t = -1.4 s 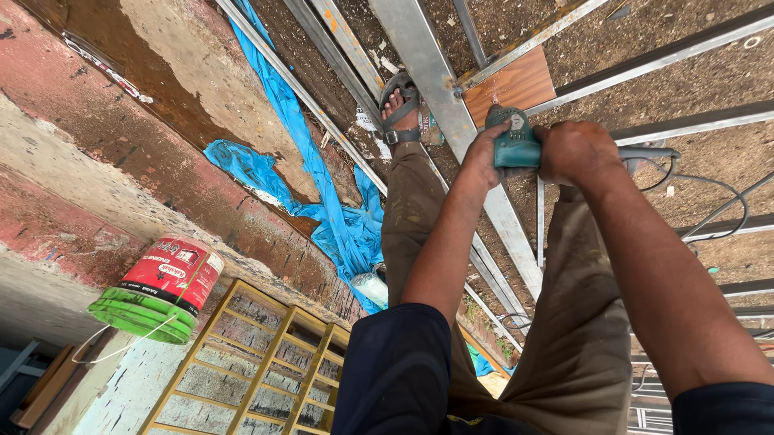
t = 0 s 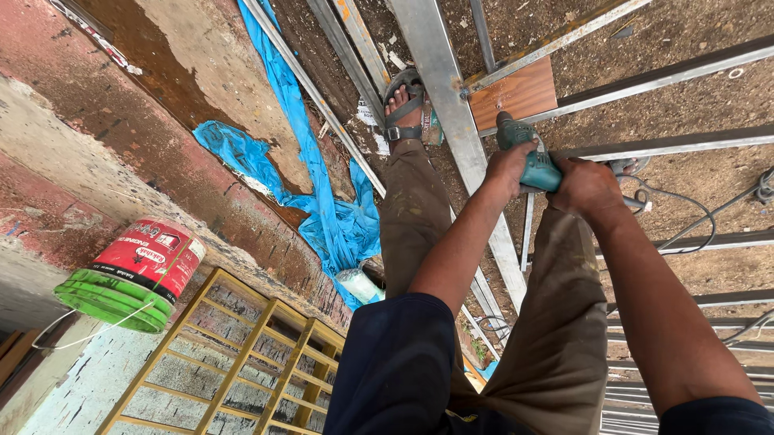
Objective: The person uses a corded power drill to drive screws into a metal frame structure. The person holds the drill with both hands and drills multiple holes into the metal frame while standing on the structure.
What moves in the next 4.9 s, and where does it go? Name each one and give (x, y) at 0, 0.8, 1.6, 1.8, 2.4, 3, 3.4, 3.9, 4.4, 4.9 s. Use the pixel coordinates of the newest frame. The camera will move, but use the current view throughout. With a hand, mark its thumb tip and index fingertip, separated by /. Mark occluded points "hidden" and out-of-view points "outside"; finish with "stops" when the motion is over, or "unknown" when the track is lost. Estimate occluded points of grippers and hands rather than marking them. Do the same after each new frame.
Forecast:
teal corded power drill: (527, 155) (507, 152) (519, 157) (509, 156) (521, 153) (496, 168) (522, 170) (482, 157) (508, 162) (508, 158)
left hand: (536, 140)/(534, 150) (508, 140)/(512, 150) (528, 152)/(524, 155) (511, 149)/(512, 159) (529, 141)/(528, 152) (502, 170)/(495, 162) (531, 177)/(521, 172) (492, 164)/(479, 156) (514, 161)/(509, 163) (514, 157)/(510, 159)
right hand: (553, 200)/(552, 155) (531, 192)/(533, 164) (545, 202)/(544, 157) (532, 194)/(535, 156) (541, 202)/(546, 151) (504, 212)/(518, 176) (542, 226)/(550, 177) (526, 97)/(536, 86) (526, 217)/(533, 162) (523, 210)/(533, 159)

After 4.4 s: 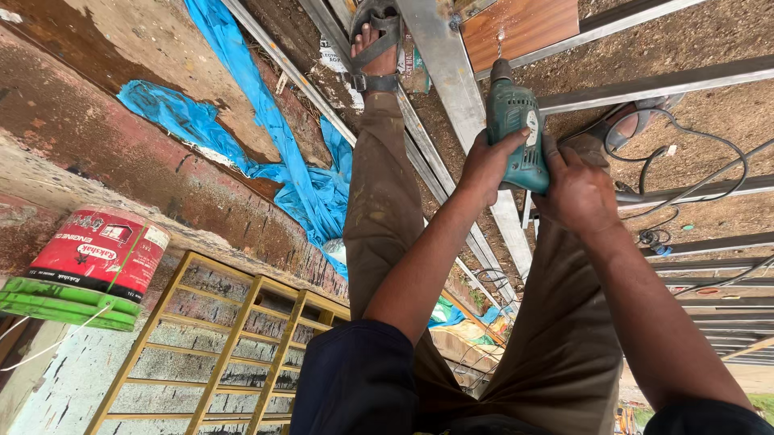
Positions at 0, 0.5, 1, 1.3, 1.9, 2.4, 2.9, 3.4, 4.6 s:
teal corded power drill: (516, 130) (516, 126) (516, 126) (516, 121) (514, 116) stops
left hand: (525, 131)/(517, 130) (525, 126)/(518, 125) (526, 115)/(520, 121) (524, 112)/(518, 121) (520, 112)/(516, 119) stops
right hand: (536, 201)/(549, 131) (533, 193)/(549, 128) (536, 190)/(547, 127) (537, 179)/(549, 119) (542, 174)/(547, 116) stops

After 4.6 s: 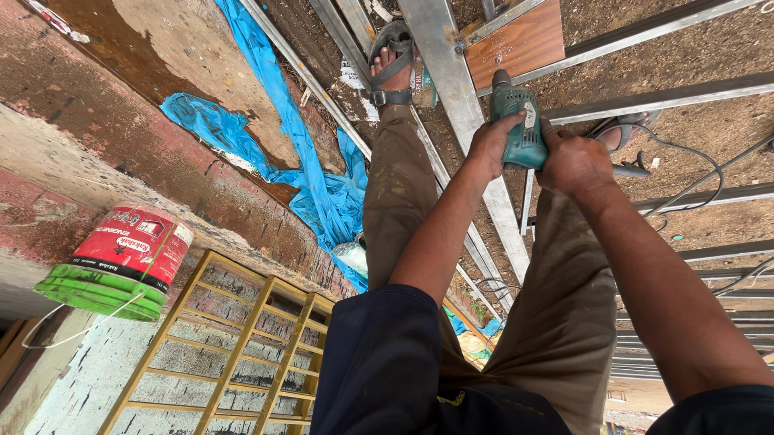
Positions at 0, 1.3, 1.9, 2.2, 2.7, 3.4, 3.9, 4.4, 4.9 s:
teal corded power drill: (518, 122) (518, 119) (517, 122) (516, 121) (522, 118) (514, 122) (520, 113) (529, 122) (495, 120)
left hand: (524, 114)/(523, 122) (526, 112)/(525, 120) (523, 113)/(523, 120) (519, 112)/(522, 120) (527, 106)/(527, 117) (519, 116)/(516, 119) (520, 96)/(528, 108) (543, 110)/(538, 114) (494, 105)/(507, 114)
right hand: (544, 174)/(547, 120) (547, 171)/(547, 118) (545, 170)/(545, 118) (542, 166)/(542, 116) (551, 168)/(550, 115) (542, 169)/(541, 123) (553, 150)/(543, 102) (554, 169)/(555, 115) (520, 157)/(523, 116)

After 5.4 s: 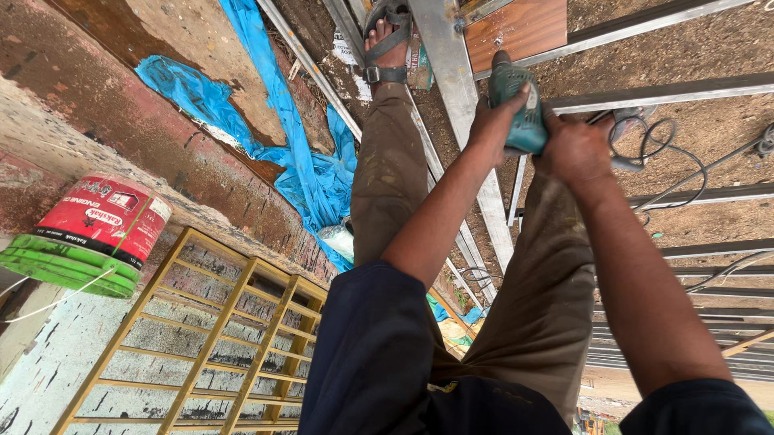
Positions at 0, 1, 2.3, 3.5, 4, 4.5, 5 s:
teal corded power drill: (518, 105) (512, 107) (508, 107) (491, 113) (518, 86) (527, 102) (508, 117)
left hand: (524, 91)/(518, 99) (524, 102)/(509, 98) (522, 102)/(504, 99) (495, 105)/(498, 105) (526, 62)/(530, 73) (556, 104)/(494, 101) (518, 119)/(503, 106)
right hand: (540, 157)/(548, 115) (537, 157)/(539, 106) (531, 168)/(537, 115) (518, 152)/(516, 118) (560, 125)/(542, 80) (549, 160)/(559, 122) (531, 160)/(534, 119)

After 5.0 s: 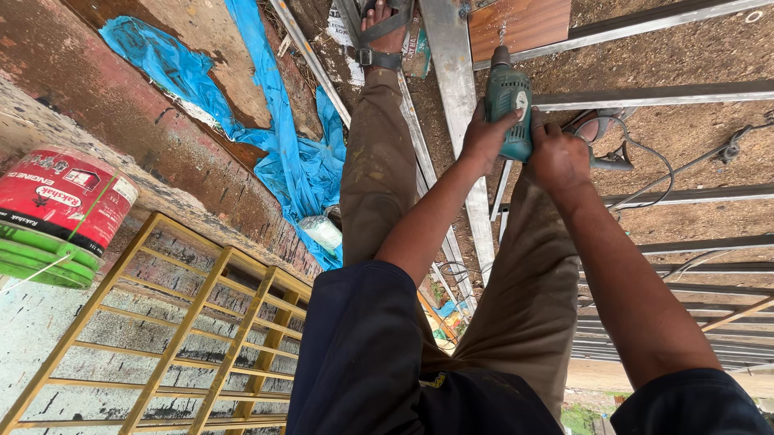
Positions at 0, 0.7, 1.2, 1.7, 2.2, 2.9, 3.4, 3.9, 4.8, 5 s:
teal corded power drill: (510, 106) (539, 98) (479, 113) (502, 79) (510, 109) (516, 92) (520, 95) (514, 93) (533, 96) (523, 102)
left hand: (522, 109)/(505, 95) (572, 102)/(506, 94) (475, 124)/(469, 101) (486, 62)/(505, 65) (526, 102)/(521, 103) (529, 77)/(534, 93) (531, 80)/(534, 90) (519, 79)/(528, 92) (548, 77)/(548, 89) (538, 88)/(539, 96)
right hand: (532, 153)/(537, 110) (559, 156)/(568, 111) (485, 163)/(501, 123) (539, 104)/(538, 81) (526, 164)/(539, 114) (543, 140)/(546, 99) (532, 153)/(550, 92) (536, 140)/(541, 96) (542, 146)/(560, 90) (531, 159)/(551, 99)

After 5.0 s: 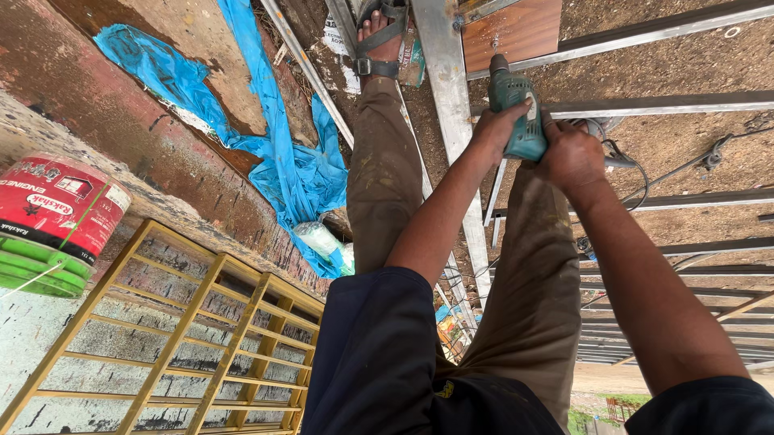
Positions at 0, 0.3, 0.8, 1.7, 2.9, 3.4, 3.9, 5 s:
teal corded power drill: (515, 110) (496, 105) (552, 83) (478, 158) (469, 112) (505, 118) (510, 124) (525, 119)
left hand: (530, 97)/(530, 104) (498, 90)/(512, 98) (574, 67)/(543, 96) (490, 164)/(470, 151) (488, 130)/(458, 113) (512, 117)/(491, 114) (519, 117)/(499, 114) (526, 117)/(506, 116)
right hand: (524, 166)/(543, 107) (520, 146)/(524, 102) (591, 131)/(588, 79) (517, 194)/(518, 155) (517, 55)/(517, 36) (510, 186)/(536, 128) (514, 172)/(543, 118) (543, 176)/(578, 125)

